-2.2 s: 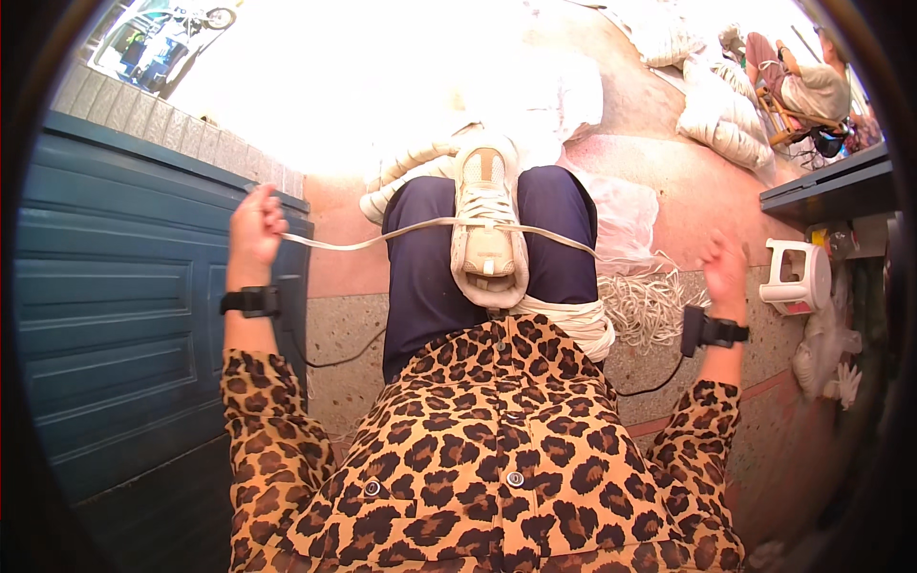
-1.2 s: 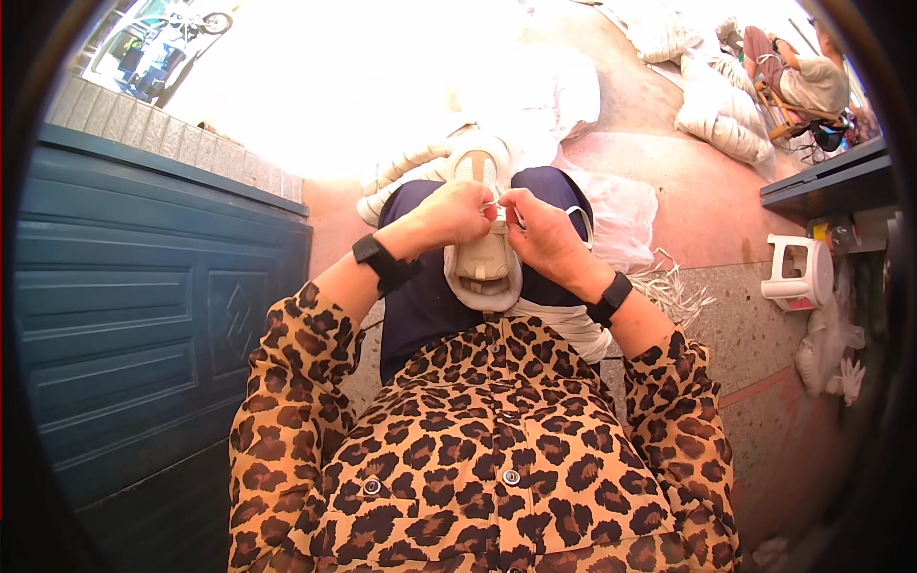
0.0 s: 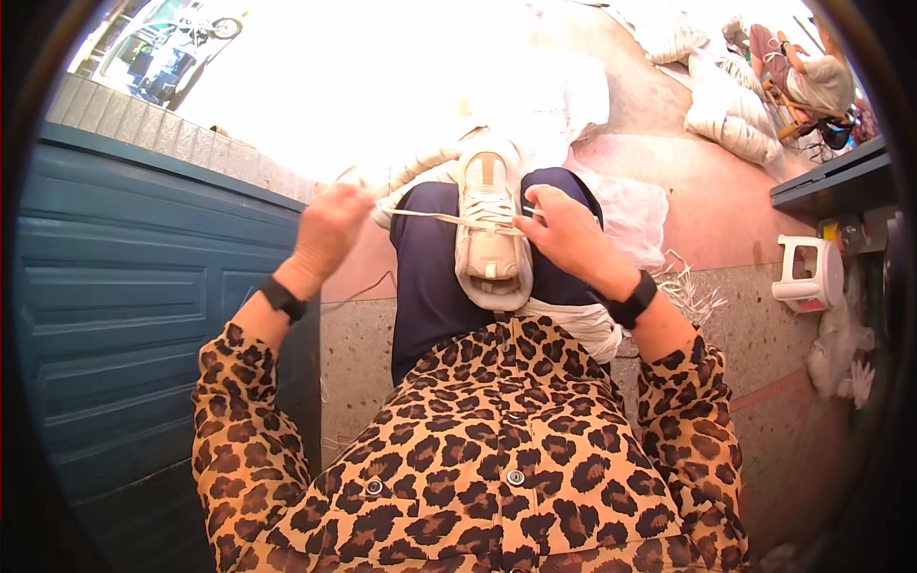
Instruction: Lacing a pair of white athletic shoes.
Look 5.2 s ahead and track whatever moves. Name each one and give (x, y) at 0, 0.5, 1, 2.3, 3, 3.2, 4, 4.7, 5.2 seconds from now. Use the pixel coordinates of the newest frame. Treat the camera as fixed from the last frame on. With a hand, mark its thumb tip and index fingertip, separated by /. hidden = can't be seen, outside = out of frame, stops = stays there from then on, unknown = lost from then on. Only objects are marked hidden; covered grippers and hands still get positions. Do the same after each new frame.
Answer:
white athletic shoe: (491, 226) (494, 227) (492, 230) (492, 227) (495, 227) (495, 227) (493, 228) (495, 245) (494, 232)
white shoelace: (484, 218) (490, 218) (481, 217) (482, 219) (493, 221) (490, 221) (490, 216) (530, 221) (503, 208)
left hand: (370, 204)/(374, 200) (256, 160)/(263, 154) (456, 208)/(458, 204) (409, 228)/(409, 220) (251, 138)/(259, 136) (398, 215)/(402, 215) (463, 231)/(458, 229) (521, 198)/(526, 176) (518, 178)/(514, 166)
right hand: (524, 216)/(525, 206) (534, 223)/(532, 225) (511, 217)/(503, 199) (515, 217)/(511, 198) (541, 233)/(537, 237) (535, 228)/(535, 231) (523, 236)/(535, 232) (530, 242)/(526, 234) (528, 241)/(521, 230)

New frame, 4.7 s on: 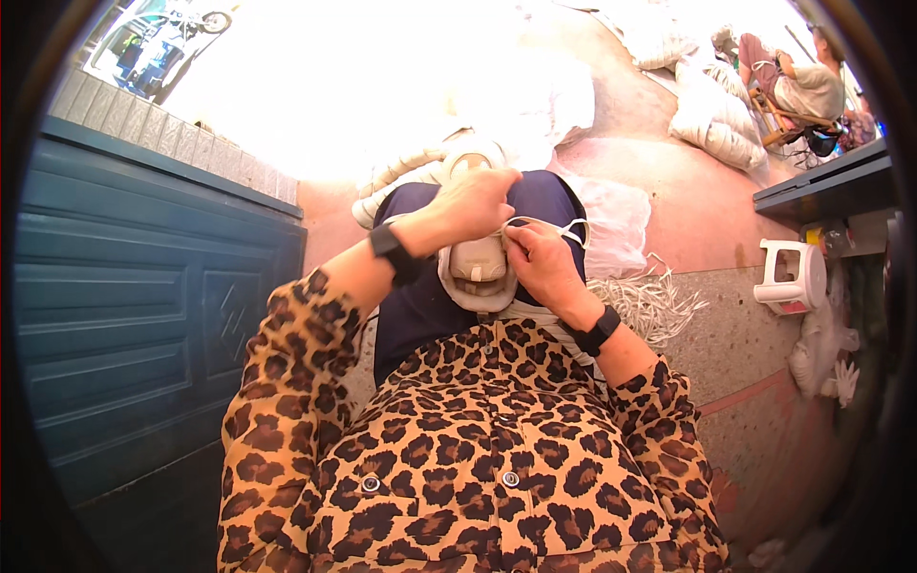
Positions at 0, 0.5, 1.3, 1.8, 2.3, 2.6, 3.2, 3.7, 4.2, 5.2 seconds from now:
white athletic shoe: (477, 246) (476, 234) (478, 232) (476, 219) (474, 233) (475, 236) (476, 231) stops
white shoelace: (513, 222) (486, 209) (472, 218) (475, 212) (462, 222) (470, 227) (476, 223) stops
left hand: (505, 199)/(510, 177) (501, 179)/(497, 167) (439, 224)/(450, 213) (431, 236)/(428, 232) (407, 221)/(401, 211) (489, 210)/(493, 192) (263, 167)/(266, 170) (441, 234)/(450, 237) (435, 240)/(433, 241) (457, 243)/(453, 237)
right hand: (513, 244)/(509, 236) (511, 242)/(504, 231) (498, 230)/(497, 229) (464, 246)/(466, 238) (508, 166)/(530, 189) unknown

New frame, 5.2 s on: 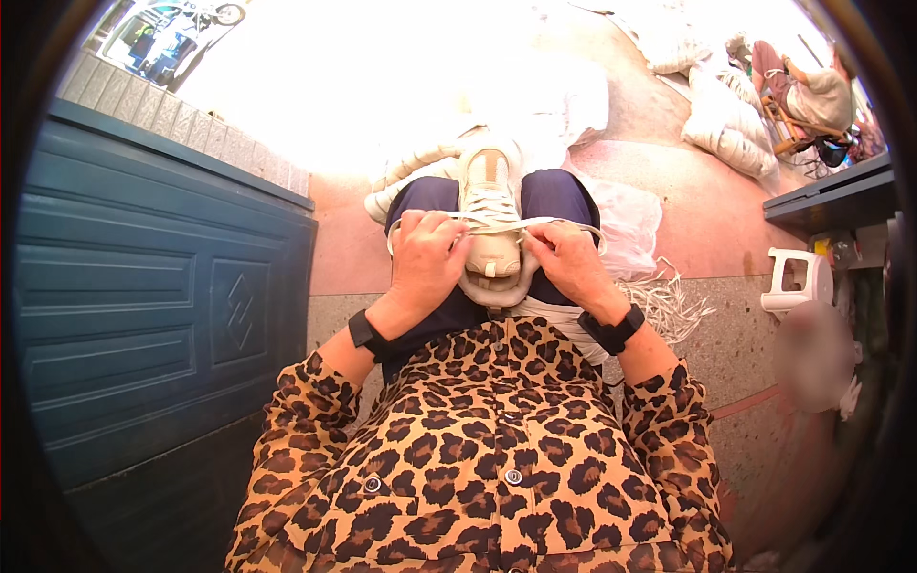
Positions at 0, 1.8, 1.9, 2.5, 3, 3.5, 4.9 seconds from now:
white shoelace: (491, 216) (486, 219) (489, 213) (468, 227) (487, 219) stops
left hand: (471, 240)/(468, 234) (430, 248)/(429, 242) (430, 237)/(430, 224) (448, 222)/(449, 214) (464, 159)/(477, 172) (386, 137)/(399, 148) (462, 236)/(455, 239)
right hand: (529, 241)/(532, 239) (476, 258)/(486, 259) (474, 248)/(481, 247) (671, 71)/(703, 140) (764, 83)/(745, 81) (591, 204)/(582, 207) (520, 240)/(530, 244)

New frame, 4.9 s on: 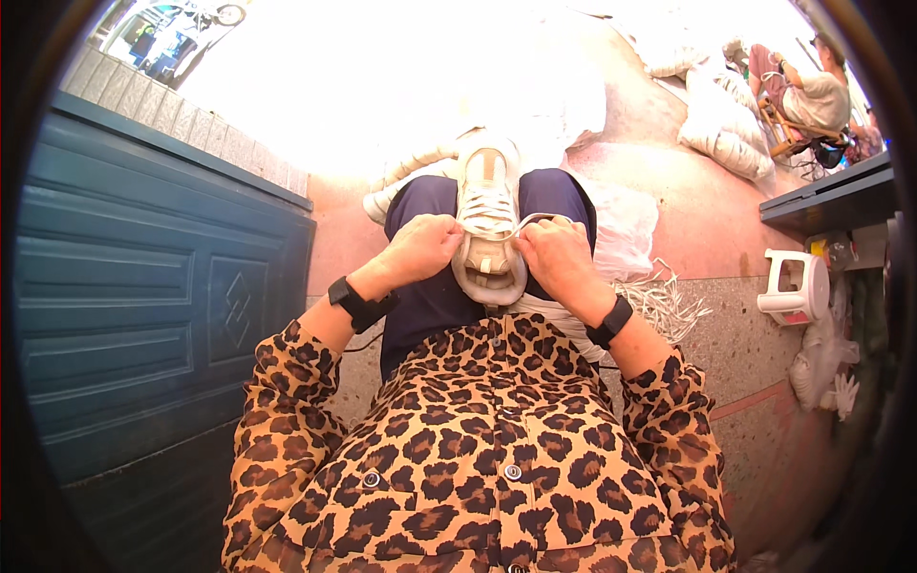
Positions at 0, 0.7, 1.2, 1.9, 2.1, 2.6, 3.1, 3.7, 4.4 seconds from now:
white athletic shoe: (489, 222) (490, 220) (487, 228) (486, 195) (446, 187) (420, 176) (483, 190) hidden hidden
white athletic shoe: hidden hidden hidden (495, 278) (511, 198) (505, 187) (624, 282) (489, 196) (493, 185)
white shoelace: (489, 216) (490, 214) (490, 213) (485, 171) (485, 171) (485, 171) (485, 171) hidden hidden
left hand: (461, 235)/(454, 239) (453, 250)/(461, 240) (491, 181)/(486, 179) (479, 269)/(480, 248) (428, 243)/(425, 217) (403, 234)/(392, 210) (469, 260)/(463, 239) (412, 217)/(416, 211) (508, 239)/(495, 178)
right hand: (519, 240)/(529, 244) (532, 251)/(520, 242) (517, 176)/(521, 175) (546, 230)/(550, 215) (521, 247)/(535, 228) (506, 240)/(536, 214) (680, 307)/(652, 288) (537, 269)/(546, 224) (520, 249)/(540, 201)

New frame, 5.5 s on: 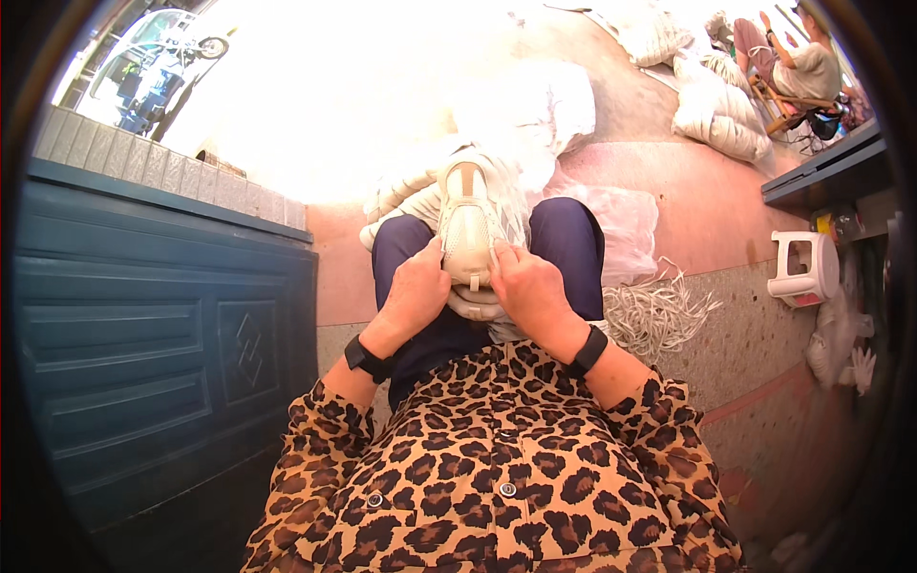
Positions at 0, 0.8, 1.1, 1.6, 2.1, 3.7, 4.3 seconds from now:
white athletic shoe: (468, 233) (480, 269) (472, 271) (472, 271) (472, 271) (483, 259) (487, 267)
white shoelace: hidden hidden (537, 317) (533, 278) (590, 324) (487, 242) (485, 240)
left hand: (437, 268)/(441, 241) (484, 301)/(487, 292) (534, 324)/(531, 313) (486, 356)/(478, 358) (367, 419)/(364, 427) (474, 253)/(470, 243) (472, 249)/(470, 240)
right hand: (496, 270)/(502, 249) (549, 326)/(549, 324) (540, 306)/(546, 305) (598, 230)/(591, 220) (679, 138)/(645, 130) (506, 243)/(508, 241) (500, 240)/(498, 236)

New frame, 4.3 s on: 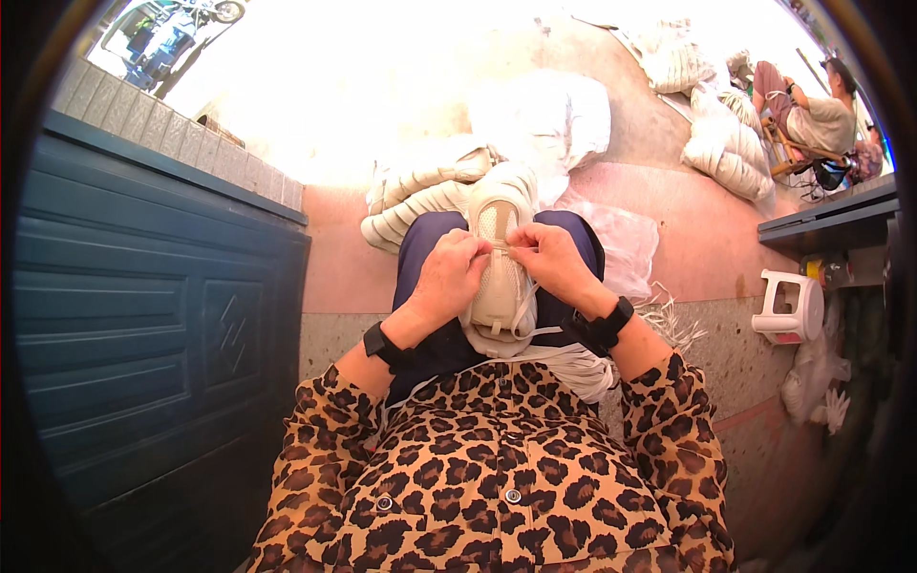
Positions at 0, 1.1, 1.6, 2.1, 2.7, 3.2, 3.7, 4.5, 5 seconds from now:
white shoelace: (499, 249) (503, 252) (523, 272) (534, 253) (509, 237) (502, 234) (508, 239) (468, 254) (485, 227)
left hand: (485, 257)/(484, 248) (53, 320)/(59, 324) (76, 324)/(73, 319) (159, 200)/(164, 190) (511, 248)/(512, 252) (499, 236)/(500, 239) (506, 259)/(492, 261) (449, 275)/(451, 263) (465, 237)/(461, 238)
right hand: (514, 251)/(511, 246) (706, 301)/(700, 286) (828, 377)/(828, 379) (773, 268)/(768, 254) (529, 247)/(527, 244) (523, 245)/(521, 237) (520, 259)/(518, 250) (479, 262)/(488, 246) (489, 233)/(505, 236)

